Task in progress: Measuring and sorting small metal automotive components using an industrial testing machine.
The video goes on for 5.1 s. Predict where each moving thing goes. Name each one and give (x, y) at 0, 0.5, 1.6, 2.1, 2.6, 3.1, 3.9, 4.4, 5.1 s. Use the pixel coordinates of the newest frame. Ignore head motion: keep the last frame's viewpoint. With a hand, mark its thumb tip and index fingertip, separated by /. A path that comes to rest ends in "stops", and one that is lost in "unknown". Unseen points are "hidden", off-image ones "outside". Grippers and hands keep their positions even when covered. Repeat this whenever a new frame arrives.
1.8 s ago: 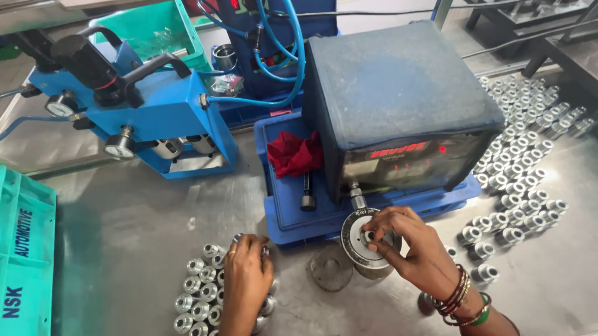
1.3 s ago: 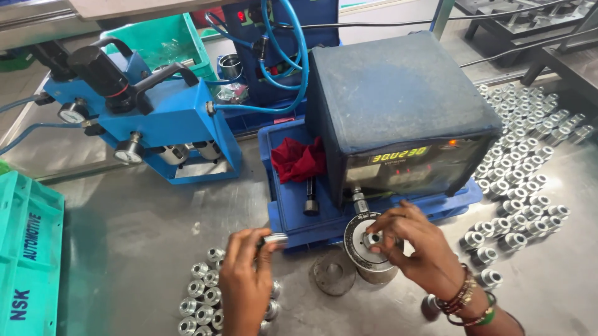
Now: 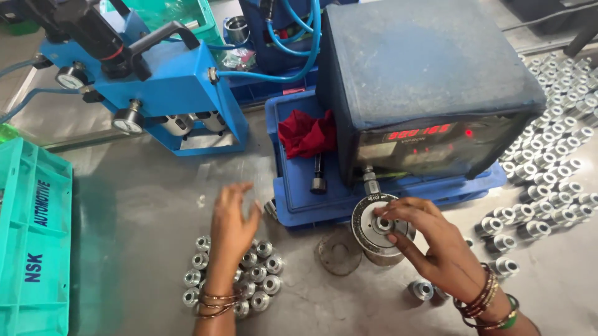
small silver metal bushing: (384, 223) (382, 225) (383, 223) (471, 230) (482, 282) (491, 281) stops
small silver metal bushing: (271, 209) (267, 212) (246, 214) (373, 229) (380, 219) (388, 220) (490, 210) (582, 267) (582, 267)
small silver metal bushing: (272, 284) (272, 284) (272, 284) (272, 284) (277, 285) (280, 287) (378, 234) (379, 232) (381, 229)
left hand: (250, 196)/(246, 183) (271, 221)/(268, 201) (258, 219)/(245, 206) (377, 238)/(375, 214) (383, 250)/(386, 205) (280, 298)/(276, 280) (383, 244)/(374, 223) (403, 231)/(399, 211) (269, 300)/(265, 288)
right hand: (388, 239)/(386, 212) (384, 240)/(386, 219) (382, 234)/(386, 215) (476, 239)/(503, 241) (489, 295)/(490, 279) (389, 234)/(379, 217) (497, 222)/(529, 224) (587, 259)/outside (389, 240)/(389, 232)

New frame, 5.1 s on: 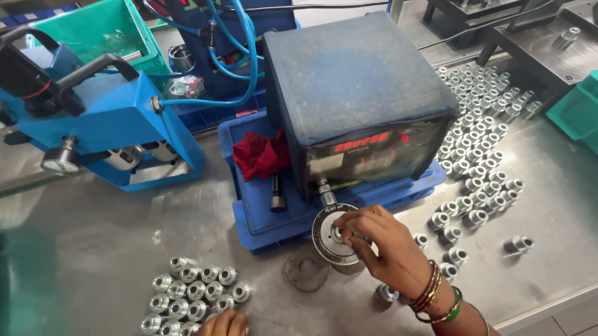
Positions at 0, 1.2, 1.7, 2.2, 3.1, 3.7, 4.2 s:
small silver metal bushing: (338, 232) (424, 202) (484, 244) (471, 241) stops
small silver metal bushing: hidden (340, 227) (343, 226) (346, 225) (346, 225) (401, 259) (401, 259)
small silver metal bushing: hidden (222, 270) (222, 270) (233, 262) (302, 231) hidden hidden
small silver metal bushing: (388, 292) (388, 292) (388, 292) (388, 292) (388, 292) (373, 298) (367, 291)
left hand: (244, 323)/(238, 311) (340, 235)/(342, 216) (352, 236)/(357, 223) (246, 261)/(236, 246) (308, 235)/(299, 219) (354, 229)/(352, 209) (350, 231)/(350, 216)
right hand: (349, 242)/(347, 235) (434, 212)/(454, 208) (490, 243)/(502, 249) (365, 239)/(366, 213) (360, 233)/(370, 230) (385, 307)/(380, 299) (378, 310)/(363, 300)

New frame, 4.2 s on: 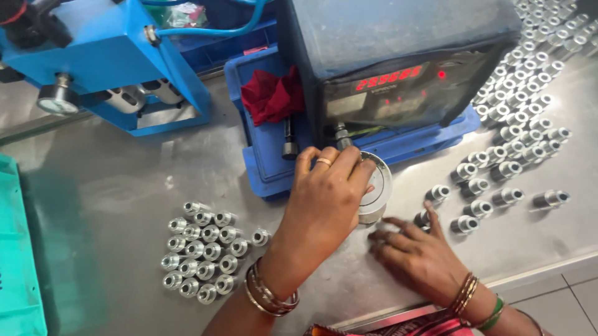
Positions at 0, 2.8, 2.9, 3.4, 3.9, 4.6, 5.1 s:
small silver metal bushing: hidden (355, 175) (361, 172) (440, 152) (460, 186) (467, 191) (467, 191)
small silver metal bushing: hidden hidden hidden (233, 267) (276, 240) (366, 184) (364, 181)
left hand: (367, 186)/(367, 169) (236, 275)/(230, 260) (240, 274)/(235, 256) (232, 274)/(232, 262) (357, 194)/(372, 173) (272, 250)/(269, 235) (272, 252)/(265, 240)
right hand: (388, 264)/(373, 253) (423, 162)/(425, 138) (377, 191)/(372, 159) (442, 166)/(450, 135) (471, 183)/(479, 163) (371, 195)/(364, 171) (363, 193)/(367, 173)

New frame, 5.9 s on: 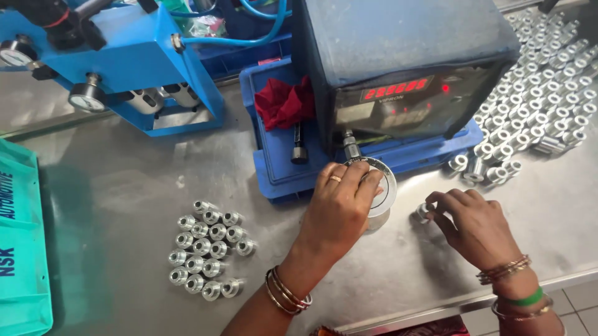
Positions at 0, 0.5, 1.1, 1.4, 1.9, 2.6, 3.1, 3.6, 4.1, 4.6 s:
small silver metal bushing: (352, 190) (365, 182) (363, 178) (442, 197) (453, 210) (467, 226) stops
small silver metal bushing: (245, 247) (247, 244) (309, 220) (331, 207) (366, 186) (360, 183) (399, 191) (428, 234) hidden hidden
small silver metal bushing: hidden hidden (230, 233) (230, 233) (252, 246) (274, 259) (325, 199) (342, 191) (358, 184) (358, 188)
small silver metal bushing: hidden hidden (226, 216) (226, 216) (226, 216) (226, 216) (226, 216) (226, 216) (232, 217) (272, 238)
left hand: (380, 192)/(379, 172) (252, 257)/(249, 241) (304, 231)/(299, 212) (374, 188)/(370, 169) (266, 212)/(256, 196) (273, 264)/(274, 248) (330, 206)/(325, 189) (362, 189)/(372, 171) (238, 222)/(230, 203) (272, 240)/(267, 229)
right hand: (432, 214)/(433, 200) (366, 195)/(362, 172) (363, 189)/(368, 165) (445, 205)/(449, 183) (391, 212)/(390, 183) (356, 195)/(359, 174) (403, 204)/(406, 178) (427, 228)/(436, 207) (358, 197)/(357, 177) (350, 195)/(365, 180)

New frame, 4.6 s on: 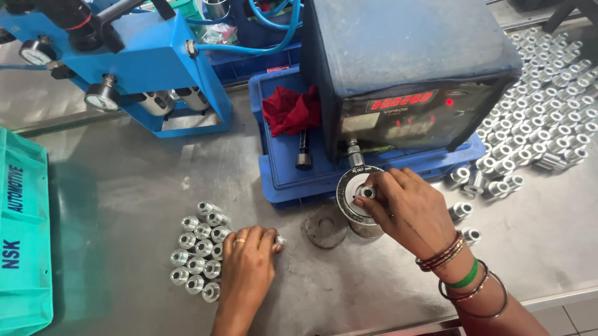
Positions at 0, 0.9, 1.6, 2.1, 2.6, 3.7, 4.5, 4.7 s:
small silver metal bushing: (366, 193) (408, 243) (412, 249) stops
small silver metal bushing: (278, 242) hidden (366, 192) (369, 193) (406, 207) (384, 266) stops
small silver metal bushing: (216, 219) (216, 219) (213, 218) (252, 213) (369, 192) stops
small silver metal bushing: (206, 209) (206, 209) (206, 209) (206, 209) (206, 209) (207, 207) (244, 200) (295, 192)
left hand: (278, 244)/(273, 232) (378, 198)/(375, 179) (219, 217)/(213, 210) (255, 217)/(247, 207) (375, 200)/(369, 183) (223, 213)/(212, 199) (238, 204)/(232, 193) (292, 195)/(285, 181)
right hand: (357, 201)/(372, 186) (408, 246)/(418, 231) (364, 204)/(367, 184) (360, 203)/(372, 182) (410, 218)/(415, 194) (376, 206)/(373, 185) (369, 209)/(374, 191) (367, 208)/(374, 189)

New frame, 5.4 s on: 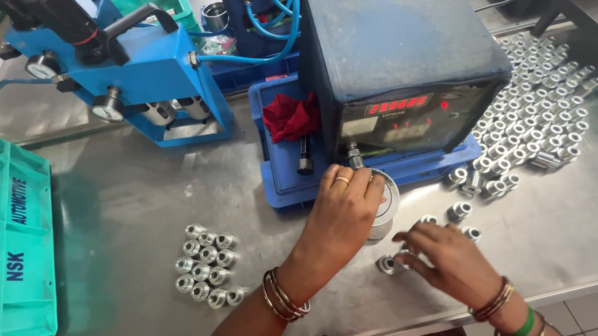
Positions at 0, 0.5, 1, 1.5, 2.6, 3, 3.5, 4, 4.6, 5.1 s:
small silver metal bushing: (386, 264) (386, 264) (386, 264) (386, 264) (386, 264) (386, 264) (386, 264) (386, 264) (386, 264) (422, 241)
small silver metal bushing: (347, 197) (372, 200) (375, 198) (370, 195) (509, 200) (529, 202) (529, 202) hidden hidden hidden
small silver metal bushing: (226, 258) (226, 258) (230, 258) (239, 252) (342, 212) (377, 198) stops
left hand: (383, 197)/(379, 182) (346, 208)/(343, 185) (234, 265)/(232, 247) (238, 256)/(236, 242) (363, 212)/(381, 194) (347, 267)/(346, 248) (345, 268)/(349, 257) stops
right hand: (400, 260)/(396, 240) (403, 235)/(404, 214) (368, 209)/(374, 192) (359, 205)/(374, 188) (516, 190)/(525, 181) (541, 175)/(561, 160) (528, 167)/(542, 157) (482, 202)/(487, 180) (467, 221)/(471, 209) (426, 247)/(420, 237)

